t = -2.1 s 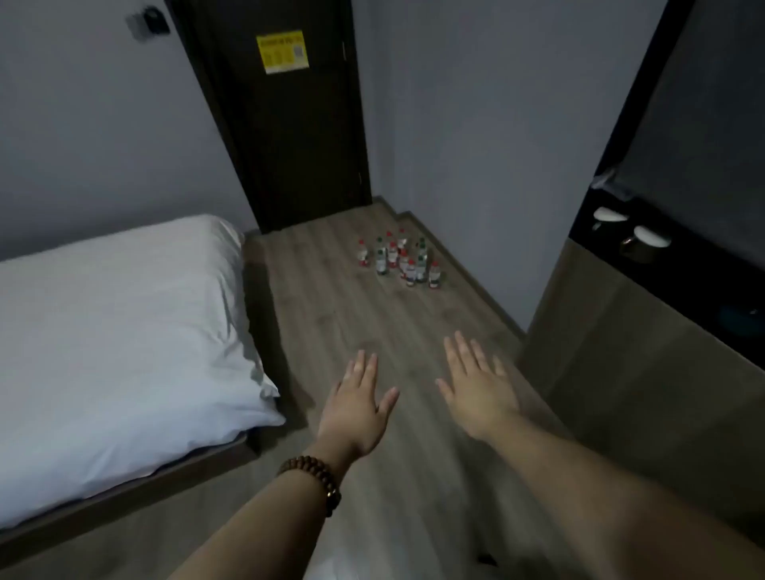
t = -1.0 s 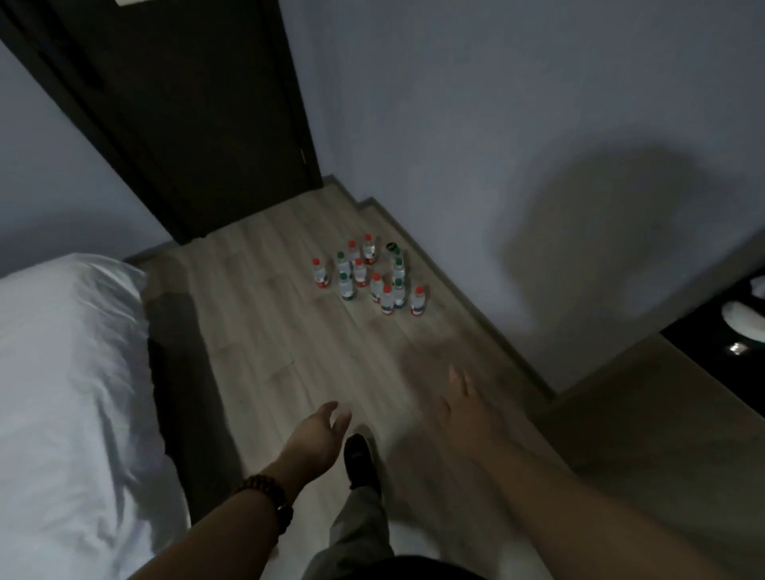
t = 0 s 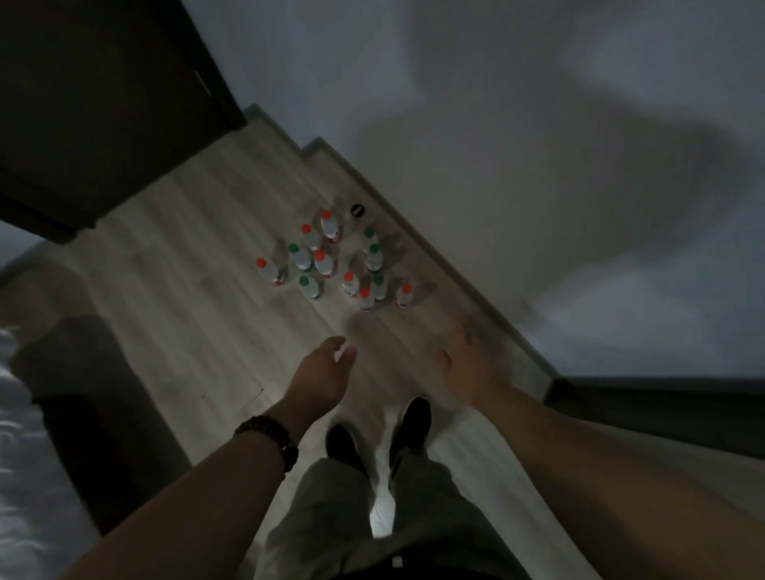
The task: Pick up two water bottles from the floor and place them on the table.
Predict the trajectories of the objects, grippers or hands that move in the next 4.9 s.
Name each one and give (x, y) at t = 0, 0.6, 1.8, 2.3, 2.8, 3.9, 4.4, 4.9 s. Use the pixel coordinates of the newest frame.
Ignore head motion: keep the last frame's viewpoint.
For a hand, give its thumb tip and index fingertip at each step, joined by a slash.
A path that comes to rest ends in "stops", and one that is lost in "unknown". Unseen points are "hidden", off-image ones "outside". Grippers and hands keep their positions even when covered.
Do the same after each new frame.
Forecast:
red-capped water bottle: (366, 299) (366, 299) (364, 302) (347, 288) (336, 224) hidden hidden hidden
red-capped water bottle: (404, 295) (404, 295) (406, 294) (420, 274) (490, 242) hidden hidden hidden
left hand: (352, 347)/(342, 337) (368, 302)/(357, 290) (368, 296)/(365, 291) (355, 278)/(351, 268) (340, 152)/(349, 132) unknown
right hand: (440, 343)/(460, 314) (416, 309)/(430, 298) (404, 290)/(407, 285) (420, 261)/(422, 255) (504, 165)/(501, 165) unknown

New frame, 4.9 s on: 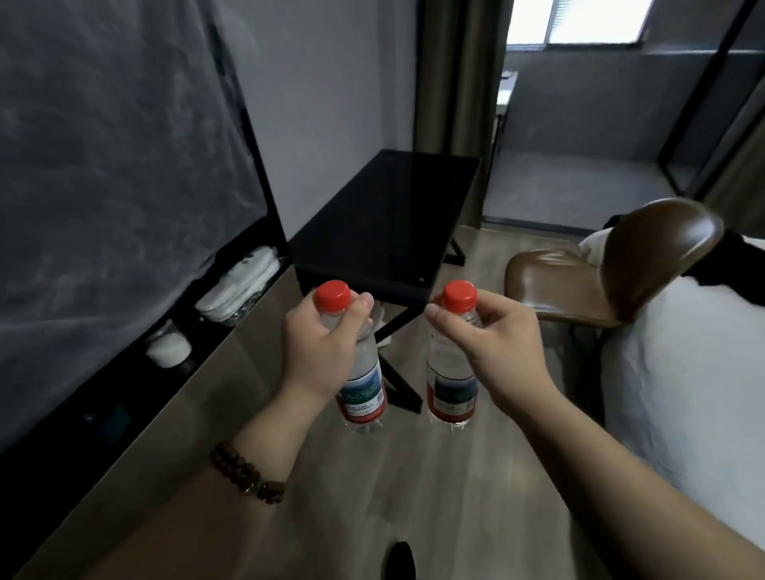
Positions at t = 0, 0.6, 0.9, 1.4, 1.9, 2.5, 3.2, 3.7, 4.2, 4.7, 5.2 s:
red-capped water bottle: (355, 362) (432, 215) (446, 188) (417, 179) (389, 175) (361, 194) (353, 204) (354, 201) (353, 200) (353, 200) hidden
red-capped water bottle: (453, 360) (486, 245) (485, 209) (449, 194) (409, 186) (366, 204) (359, 209) (358, 211) (349, 200) (349, 200) hidden
left hand: (365, 294)/(361, 302) (444, 175)/(440, 181) (448, 150)/(445, 158) (419, 148)/(414, 159) (390, 152)/(384, 157) (359, 176)/(355, 178) (352, 185)/(342, 189) (354, 181)/(335, 186) (367, 169)/(349, 169) (421, 218)/(408, 226) (542, 333)/(538, 358)
right hand: (429, 308)/(435, 307) (481, 188)/(483, 189) (486, 156)/(487, 156) (448, 150)/(448, 150) (406, 148)/(405, 146) (364, 172)/(363, 167) (357, 179)/(357, 172) (358, 177)/(348, 174) (369, 155)/(353, 147) (415, 204)/(385, 200) (490, 311)/(455, 320)

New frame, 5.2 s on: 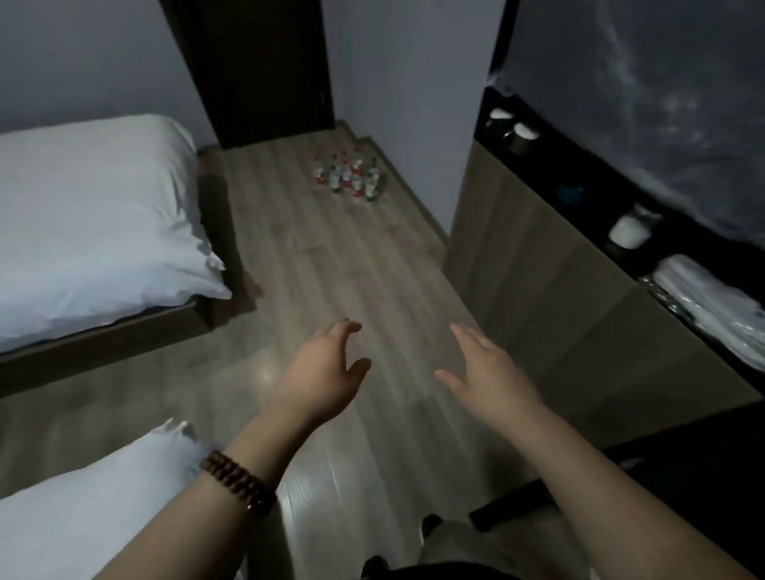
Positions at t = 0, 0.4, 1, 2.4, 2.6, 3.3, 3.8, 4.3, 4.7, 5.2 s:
green-capped water bottle: (335, 181) (335, 181) (335, 181) (335, 181) (335, 181) (335, 181) (332, 180) (330, 175) (317, 108) outside
red-capped water bottle: (357, 185) (357, 185) (357, 185) (357, 185) (357, 185) (357, 185) (356, 185) (355, 178) (344, 111) (337, 8)
left hand: (368, 357)/(358, 320) (307, 279)/(303, 255) (292, 177)/(288, 173) (277, 108)/(276, 112) (285, 105)/(284, 109) (321, 167)/(320, 167) (334, 173)/(336, 170) (333, 164)/(333, 166) (319, 93)/(319, 96) outside
right hand: (439, 368)/(455, 319) (385, 277)/(385, 248) (354, 171)/(361, 170) (338, 105)/(345, 111) (332, 102)/(341, 108) (343, 168)/(353, 171) (347, 172)/(357, 171) (349, 166)/(352, 167) (337, 91)/(341, 93) outside

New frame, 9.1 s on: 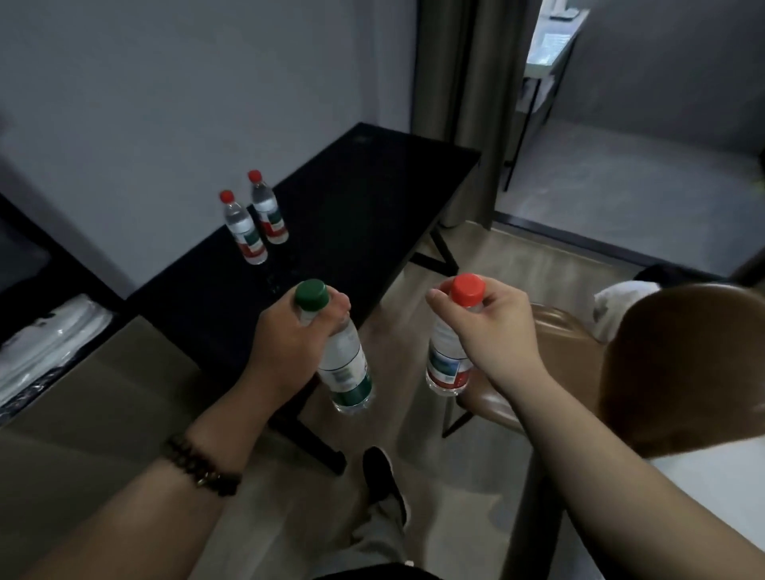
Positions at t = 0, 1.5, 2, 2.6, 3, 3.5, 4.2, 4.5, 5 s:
green-capped water bottle: (338, 353) (332, 156) (332, 167) (335, 162) (334, 150) (334, 150) hidden hidden hidden
red-capped water bottle: (454, 340) (351, 148) (350, 146) (351, 145) (350, 144) (350, 144) hidden hidden hidden
left hand: (342, 296)/(343, 305) (329, 145)/(324, 150) (329, 159)/(321, 163) (345, 152)/(329, 161) (336, 147)/(315, 138) (296, 198)/(277, 203) (315, 550)/(306, 573) outside outside
right hand: (433, 291)/(438, 302) (338, 148)/(336, 142) (338, 151)/(336, 145) (338, 149)/(334, 146) (336, 135)/(324, 128) (310, 175)/(294, 173) (255, 470)/(237, 476) outside outside

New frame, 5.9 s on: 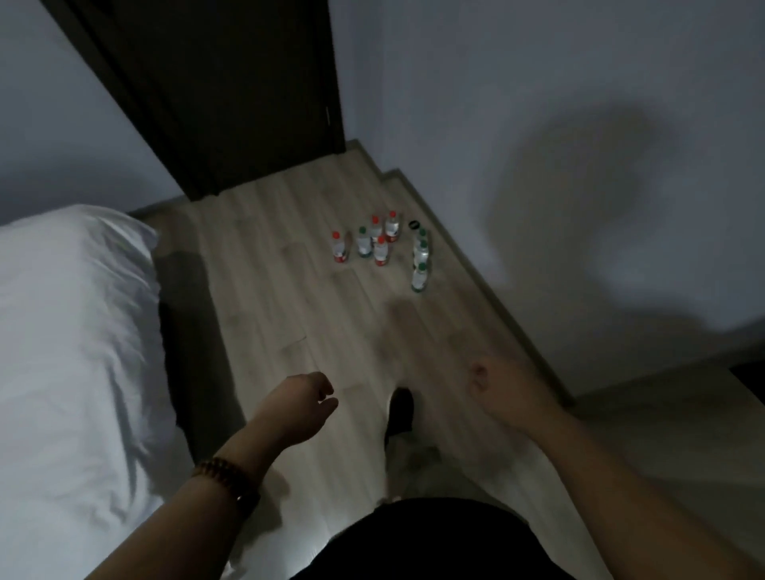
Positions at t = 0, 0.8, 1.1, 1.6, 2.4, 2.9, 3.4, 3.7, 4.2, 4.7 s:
red-capped water bottle: (338, 246) (338, 246) (338, 246) (338, 246) (337, 247) (336, 238) (317, 118) (306, 22) outside (319, 22)
red-capped water bottle: (381, 249) (381, 249) (381, 249) (381, 249) (381, 250) (378, 238) (362, 114) (365, 18) outside (319, 57)
left hand: (334, 397)/(328, 389) (291, 186)/(293, 187) (281, 180)/(284, 181) (314, 223)/(314, 219) (339, 242)/(340, 236) (336, 228)/(338, 224) (314, 89)/(319, 89) outside outside outside
right hand: (468, 381)/(467, 373) (363, 185)/(368, 191) (340, 180)/(346, 182) (356, 226)/(367, 226) (377, 241)/(387, 240) (374, 229)/(382, 227) (359, 90)/(369, 89) outside outside outside/(345, 2)

